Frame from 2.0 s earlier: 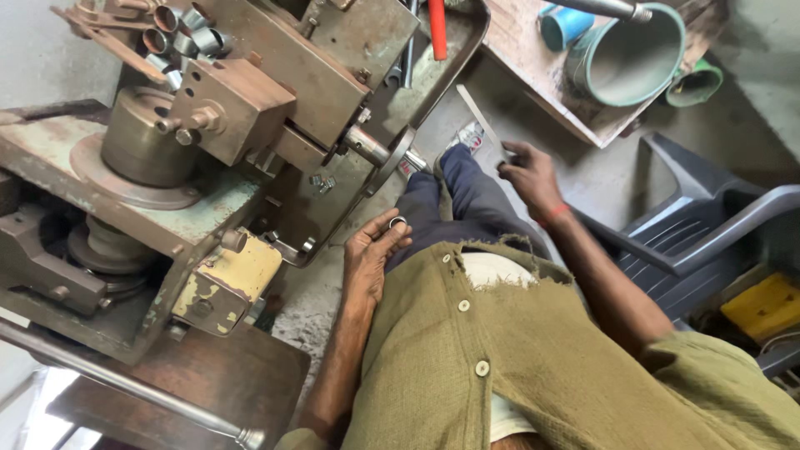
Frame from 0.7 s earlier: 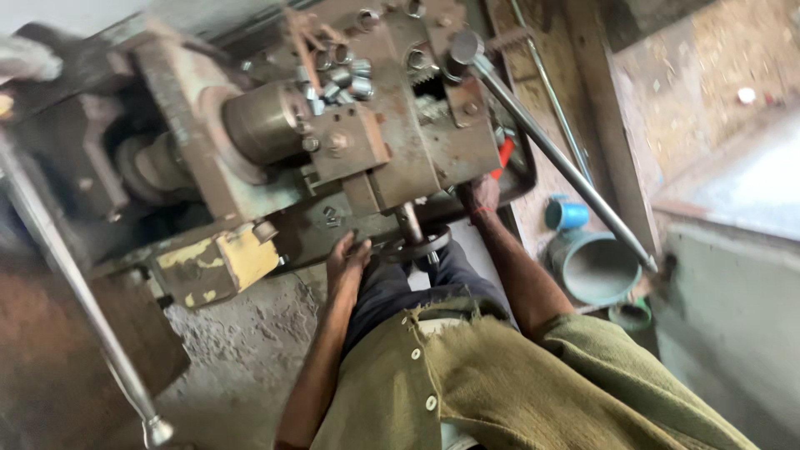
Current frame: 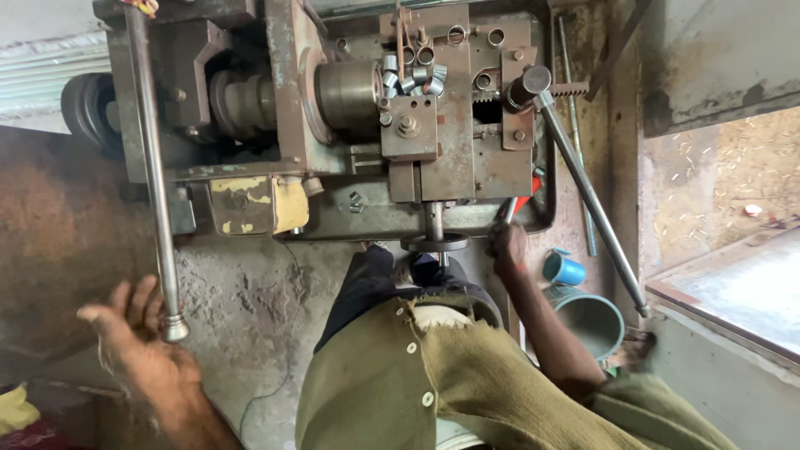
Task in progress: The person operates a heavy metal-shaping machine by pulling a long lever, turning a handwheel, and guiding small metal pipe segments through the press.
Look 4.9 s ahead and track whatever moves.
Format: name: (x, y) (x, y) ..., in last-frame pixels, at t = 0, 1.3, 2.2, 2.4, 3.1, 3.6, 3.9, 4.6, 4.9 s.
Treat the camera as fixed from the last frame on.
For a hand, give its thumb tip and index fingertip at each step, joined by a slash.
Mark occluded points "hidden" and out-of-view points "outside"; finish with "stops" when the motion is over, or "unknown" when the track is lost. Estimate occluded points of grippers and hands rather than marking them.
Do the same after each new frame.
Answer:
long steel lever: (154, 169) (150, 156) (150, 142) (153, 145) (155, 147) (154, 148) (152, 155) (142, 153) (147, 169)
short steel pipe: (511, 210) (458, 82) (434, 43) (441, 71) (441, 70) (442, 58) (477, 66) (522, 227) hidden
left hand: (86, 308)/(125, 285) (204, 264)/(199, 254) (206, 268)/(206, 267) (208, 269)/(209, 268) (211, 271)/(213, 272) (209, 269)/(213, 273) (207, 277)/(207, 277) (129, 300)/(160, 299) (131, 296)/(164, 306)
right hand: (501, 222)/(497, 226) (464, 106)/(464, 76) (446, 57)/(471, 50) (441, 68)/(466, 60) (445, 72)/(472, 63) (442, 65)/(485, 57) (477, 74)/(523, 76) (509, 236)/(505, 247) (512, 199)/(514, 209)

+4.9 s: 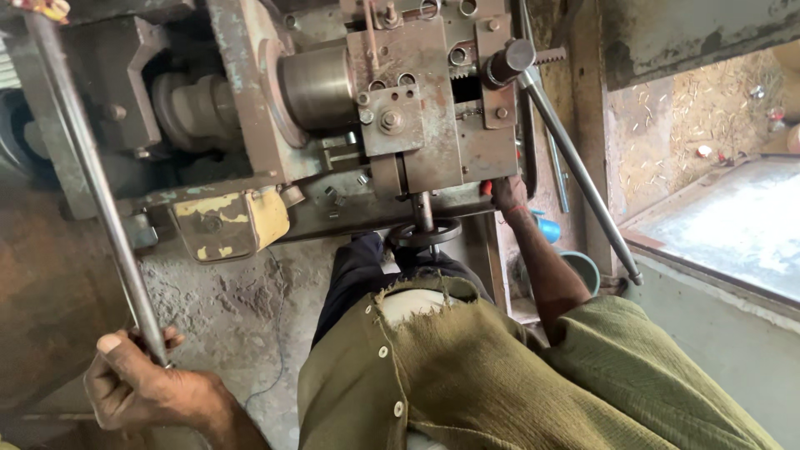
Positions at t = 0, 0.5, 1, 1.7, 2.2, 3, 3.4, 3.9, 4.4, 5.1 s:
long steel lever: (98, 194) (73, 198) (103, 187) (111, 187) (100, 190) (85, 195) (86, 200) (77, 199) (74, 207) (87, 201)
metal handwheel: (424, 234) (402, 229) (409, 235) (425, 219) (434, 223) (416, 239) (419, 239) (409, 234) stops
left hand: (104, 341)/(145, 342) (46, 365)/(86, 353) (66, 334)/(69, 327) (119, 363)/(109, 347) unknown
right hand: (494, 171)/(496, 181) (431, 251)/(425, 243) (407, 225)/(415, 233) (429, 221)/(439, 211) (421, 224)/(428, 218) (412, 241)/(421, 236) (416, 243)/(425, 238) (426, 240)/(434, 237) (432, 245)/(440, 242) (432, 245)/(440, 243)

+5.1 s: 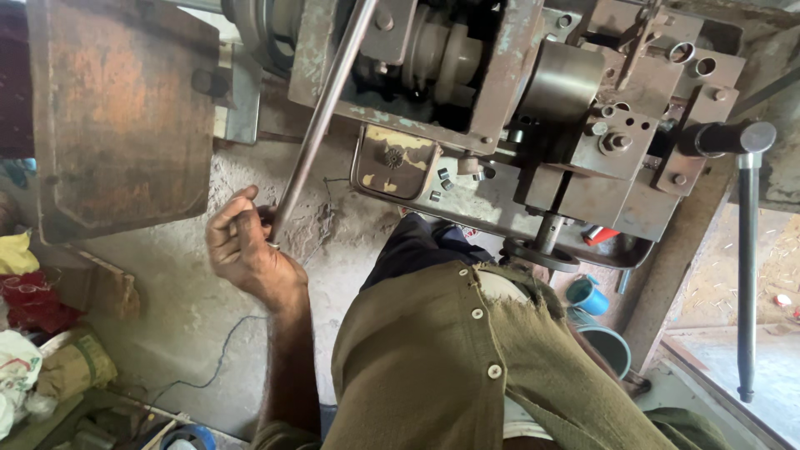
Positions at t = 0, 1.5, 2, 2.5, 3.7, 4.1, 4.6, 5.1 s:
long steel lever: (332, 90) (323, 83) (317, 85) (317, 84) (336, 90) (335, 92) (327, 91) (324, 95)
metal handwheel: (541, 255) (526, 263) (524, 264) (524, 265) (532, 267) (534, 265) (530, 266) (526, 269)
left hand: (244, 208)/(241, 204) (242, 225)/(239, 219) (237, 224)/(234, 217) (239, 220)/(236, 218) (255, 224)/(252, 225) (255, 224)/(255, 224) (249, 228)/(248, 223) (248, 231)/(247, 226)
right hand: (520, 270)/(525, 271) (500, 254)/(505, 259) (499, 254)/(505, 259) (496, 254)/(503, 260) (499, 261)/(505, 265) (499, 257)/(500, 262) stops

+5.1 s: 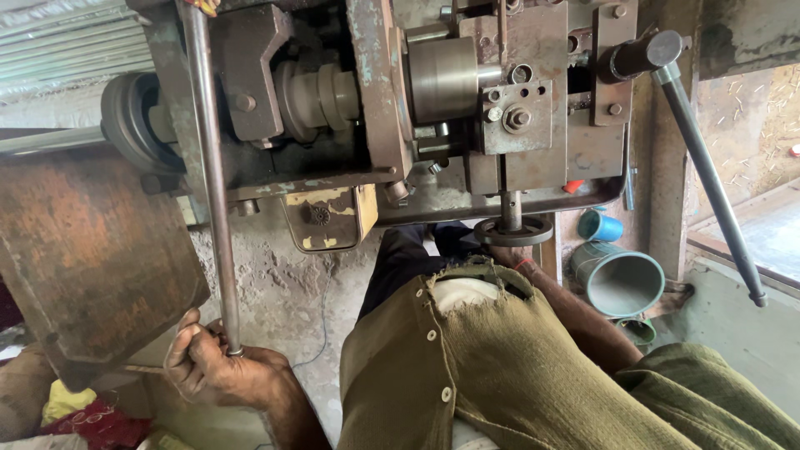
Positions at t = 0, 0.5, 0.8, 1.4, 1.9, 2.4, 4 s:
long steel lever: (215, 177) (192, 173) (175, 163) (168, 175) (262, 139) (212, 154) (164, 189)
metal handwheel: (512, 231) (510, 231) (510, 232) (520, 231) (544, 238) (529, 208) (515, 231)
left hand: (195, 335)/(191, 331) (147, 334)/(142, 328) (87, 333)/(107, 316) (62, 349)/(86, 327) (123, 306)/(134, 307) (111, 343)/(112, 337) (141, 337)/(127, 349)
right hand: (482, 232)/(484, 233) (481, 234)/(485, 232) (477, 235)/(486, 236) (480, 227)/(487, 232) (430, 232)/(436, 238) (395, 237)/(404, 240) (540, 237)/(535, 242)

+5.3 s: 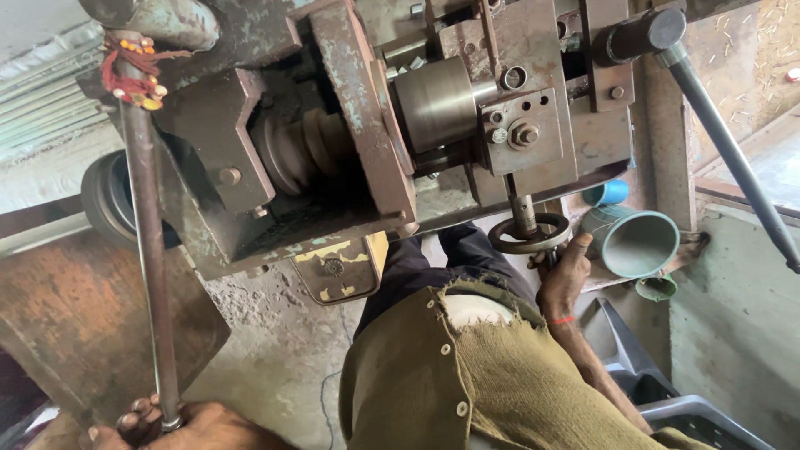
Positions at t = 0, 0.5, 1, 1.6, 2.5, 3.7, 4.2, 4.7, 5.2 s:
left hand: (107, 441)/(107, 420) outside/(93, 419) outside/(79, 429) (78, 446)/(90, 425) (142, 438)/outside (81, 442)/(99, 420) outside/(83, 417) (108, 448)/(89, 446) outside/(84, 424)
right hand: (591, 239)/(541, 246) (600, 235)/(546, 247) (598, 230)/(549, 249) (498, 239)/(500, 246) (487, 252)/(487, 247) (588, 228)/(546, 246) (494, 247)/(494, 249) (510, 252)/(495, 249) (532, 249)/(530, 241)

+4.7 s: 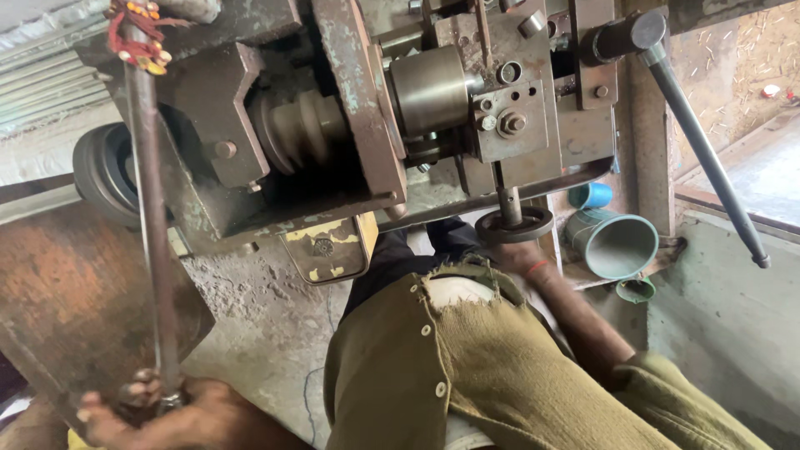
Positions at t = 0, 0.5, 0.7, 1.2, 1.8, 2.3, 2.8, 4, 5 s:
left hand: (97, 417)/(77, 415) (68, 420)/(72, 396) (71, 414)/(79, 390) (75, 418)/(80, 388) (78, 419)/(84, 386) (113, 409)/(82, 407) (81, 425)/(81, 396) (79, 431)/(78, 399) (106, 424)/(72, 408)
right hand: (501, 245)/(486, 241) (523, 241)/(520, 233) (494, 241)/(493, 239) (572, 218)/(531, 235) (521, 232)/(507, 250) (497, 254)/(489, 250) (511, 253)/(498, 246) (567, 216)/(537, 248) (489, 244)/(485, 236)

